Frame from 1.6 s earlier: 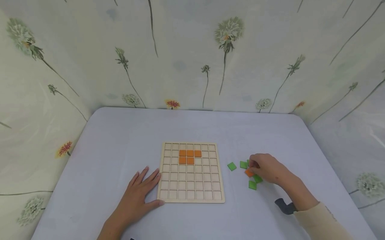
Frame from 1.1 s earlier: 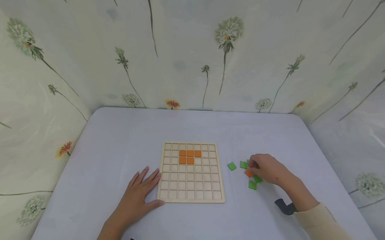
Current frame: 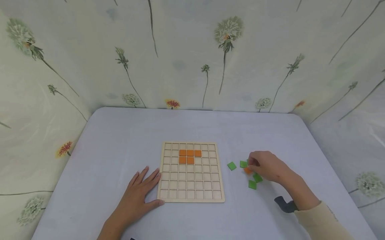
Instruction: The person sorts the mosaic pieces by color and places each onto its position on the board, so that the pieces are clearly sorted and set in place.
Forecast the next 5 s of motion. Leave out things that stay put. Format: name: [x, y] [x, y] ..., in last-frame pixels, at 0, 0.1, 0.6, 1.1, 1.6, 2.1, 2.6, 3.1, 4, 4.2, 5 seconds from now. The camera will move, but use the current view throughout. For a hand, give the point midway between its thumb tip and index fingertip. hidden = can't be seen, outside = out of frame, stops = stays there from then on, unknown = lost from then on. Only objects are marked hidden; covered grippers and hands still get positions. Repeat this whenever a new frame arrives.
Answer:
orange square tile: [248, 171] [248, 170] [243, 165] [231, 162] [219, 159] [210, 157] [201, 157] [198, 159] stops
right hand: [255, 166] [254, 165] [249, 161] [238, 158] [226, 156] [216, 154] [209, 153] [204, 154] [203, 156] stops

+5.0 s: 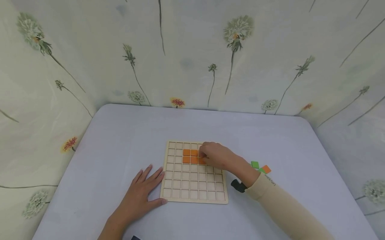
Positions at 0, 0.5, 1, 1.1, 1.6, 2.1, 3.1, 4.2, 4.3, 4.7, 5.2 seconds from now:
right hand: [210, 157] [215, 157] [225, 156] [229, 155] [243, 156] [261, 158] [271, 168] stops

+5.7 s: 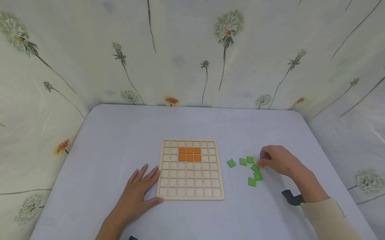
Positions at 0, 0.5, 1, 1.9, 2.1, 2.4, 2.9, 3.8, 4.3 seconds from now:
orange square tile: [261, 163] [251, 159] [238, 156] [213, 153] [210, 154] [208, 156] [206, 157] stops
right hand: [265, 160] [255, 158] [244, 154] [219, 152] [216, 152] [213, 154] stops

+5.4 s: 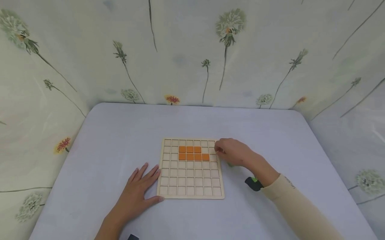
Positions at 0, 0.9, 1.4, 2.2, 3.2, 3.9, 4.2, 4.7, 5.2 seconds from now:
right hand: [223, 152] [236, 153] [242, 153] [248, 155] [249, 160] stops

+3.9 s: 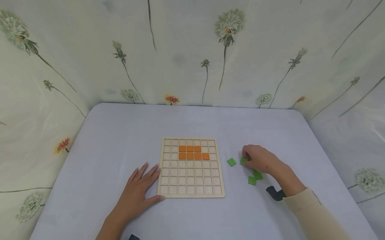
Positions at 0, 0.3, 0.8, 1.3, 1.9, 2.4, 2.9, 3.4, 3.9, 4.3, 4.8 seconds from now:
green square tile: [243, 161] [243, 161] [243, 161] [243, 162] [243, 161] [240, 160] [231, 158] [220, 157] [206, 159] [196, 163] [187, 167]
right hand: [249, 161] [249, 160] [249, 159] [250, 159] [250, 159] [247, 157] [238, 156] [227, 156] [214, 157] [205, 159] [196, 165]

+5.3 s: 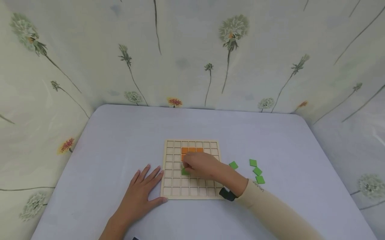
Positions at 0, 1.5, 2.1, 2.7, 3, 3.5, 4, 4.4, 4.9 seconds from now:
right hand: [193, 168] [214, 164] [232, 162] [239, 164] [240, 165] [240, 166] [241, 166] [241, 163] [237, 161]

